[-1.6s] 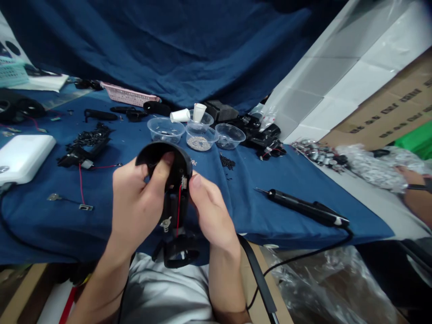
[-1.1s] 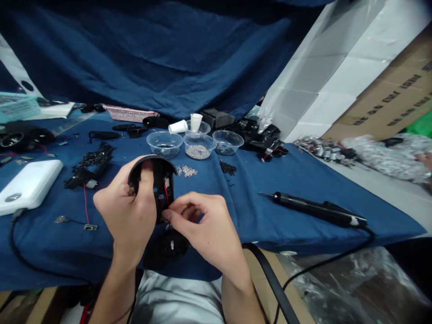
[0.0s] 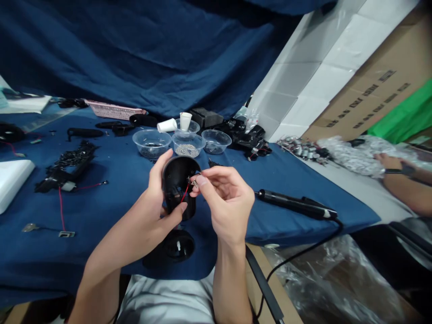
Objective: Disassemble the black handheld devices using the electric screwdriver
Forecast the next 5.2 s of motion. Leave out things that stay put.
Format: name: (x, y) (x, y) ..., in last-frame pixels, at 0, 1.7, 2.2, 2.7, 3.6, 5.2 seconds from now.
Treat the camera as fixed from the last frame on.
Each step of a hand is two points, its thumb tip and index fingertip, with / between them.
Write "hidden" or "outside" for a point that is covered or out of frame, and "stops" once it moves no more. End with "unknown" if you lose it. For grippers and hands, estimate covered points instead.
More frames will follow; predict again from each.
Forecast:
black handheld device housing shell: (180, 184) (176, 182) (180, 183) (174, 184) (166, 185) (128, 161)
left hand: (185, 201)/(171, 150) (178, 195)/(167, 146) (182, 199)/(173, 145) (179, 202)/(164, 145) (178, 210)/(166, 154) (160, 166)/(122, 133)
right hand: (196, 174)/(202, 175) (187, 191)/(179, 196) (183, 194)/(198, 190) (173, 209)/(189, 182) (173, 206)/(177, 190) (175, 218)/(172, 222)

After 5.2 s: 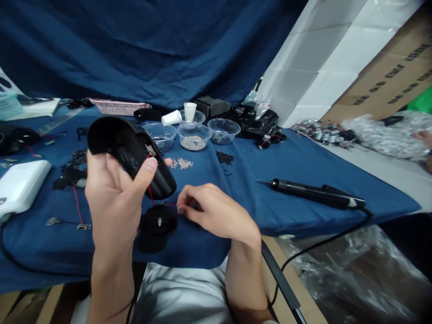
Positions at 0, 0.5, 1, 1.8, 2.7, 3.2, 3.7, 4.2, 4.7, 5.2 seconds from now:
black handheld device housing shell: (130, 155) (162, 160) (152, 161) (153, 161) (194, 191) (194, 195) (186, 174) (183, 177) (184, 170) (195, 162)
black round cap and motor assembly: (159, 223) (204, 211) (196, 211) (196, 211) (196, 211) (208, 254) (214, 237) (207, 217) (196, 209) (196, 209)
left hand: (162, 158)/(122, 126) (184, 168)/(170, 159) (175, 155)/(161, 156) (177, 168)/(166, 170) (205, 196)/(205, 157) (202, 204)/(207, 162) (206, 185)/(186, 153) (201, 180)/(189, 156) (194, 181)/(179, 154) (189, 177)/(186, 139)
right hand: (183, 211)/(180, 214) (203, 159)/(206, 163) (210, 159)/(210, 154) (195, 176)/(184, 181) (206, 191)/(221, 222) (200, 193)/(208, 220) (206, 177)/(205, 208) (201, 188)/(194, 198) (207, 177)/(212, 166) (193, 179)/(199, 166)

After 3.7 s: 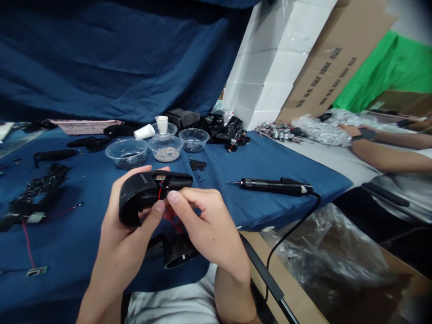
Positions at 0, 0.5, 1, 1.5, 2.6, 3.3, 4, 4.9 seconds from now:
black handheld device housing shell: (147, 192) (146, 195) (147, 188) (155, 179) (149, 192) (152, 194) (125, 176) (141, 180)
black round cap and motor assembly: (180, 250) (173, 231) (159, 225) (159, 225) (159, 225) (159, 225) (159, 225) (166, 216)
left hand: (168, 199)/(148, 170) (163, 196)/(152, 173) (155, 197)/(143, 172) (148, 195)/(144, 158) (133, 209)/(134, 177) (139, 211)/(133, 182) (125, 195)/(101, 158) (136, 191)/(135, 166)
right hand: (166, 192)/(170, 223) (164, 203)/(160, 214) (170, 191)/(173, 180) (156, 195)/(161, 182) (147, 214)/(161, 205) (148, 212)/(162, 203) (135, 208)/(144, 213) (148, 193)/(159, 186)

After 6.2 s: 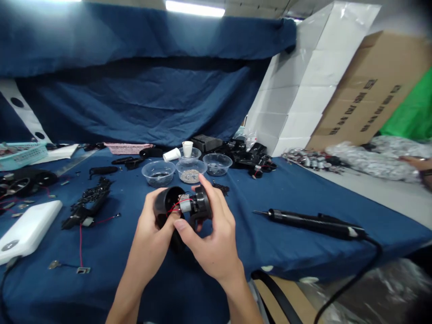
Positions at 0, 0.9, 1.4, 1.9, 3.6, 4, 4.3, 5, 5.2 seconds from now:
black handheld device housing shell: (167, 207) (178, 216) (199, 255) (208, 251) (216, 268) (219, 261) (162, 249) (162, 240) (171, 240)
black round cap and motor assembly: (199, 205) (187, 214) (218, 253) hidden (252, 261) (236, 247) (167, 224) (175, 232) hidden
black corded electric screwdriver: (313, 224) (313, 224) (313, 224) (313, 224) (242, 224) (312, 231) (304, 224) (304, 222) (350, 239)
left hand: (177, 205)/(169, 193) (183, 226)/(189, 193) (211, 268)/(203, 248) (231, 259)/(224, 248) (248, 302)/(240, 295) (250, 270)/(236, 238) (153, 215)/(163, 205) (152, 223)/(159, 210) (190, 224)/(186, 230)
right hand: (177, 217)/(196, 175) (191, 231)/(191, 180) (243, 242)/(183, 246) (234, 215)/(200, 244) (283, 268)/(244, 236) (291, 210)/(306, 210) (279, 205)/(290, 206) (278, 205)/(286, 205) (311, 214)/(315, 211)

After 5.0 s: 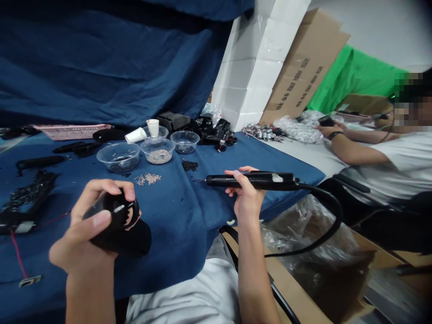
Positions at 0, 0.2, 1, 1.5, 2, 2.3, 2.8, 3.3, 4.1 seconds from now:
black handheld device housing shell: (120, 225) (132, 222) (156, 219) (154, 223) (159, 228) (159, 228) (158, 228) (158, 232) (155, 246)
black corded electric screwdriver: (252, 181) (280, 185) (294, 205) (300, 204) (302, 205) (302, 205) (302, 205) (304, 214) (304, 219)
left hand: (103, 211)/(113, 195) (152, 202)/(150, 209) (174, 214)/(180, 203) (170, 220)/(186, 218) (174, 227)/(190, 230) (174, 225)/(188, 230) (176, 226)/(188, 231) (176, 225)/(186, 237) (172, 224)/(186, 241)
right hand: (235, 171)/(242, 171) (257, 173)/(261, 171) (288, 204)/(279, 188) (295, 204)/(284, 187) (288, 190)/(281, 187) (289, 188)/(286, 189) (287, 184)/(285, 192) (301, 200)/(289, 199) (322, 214)/(300, 206)

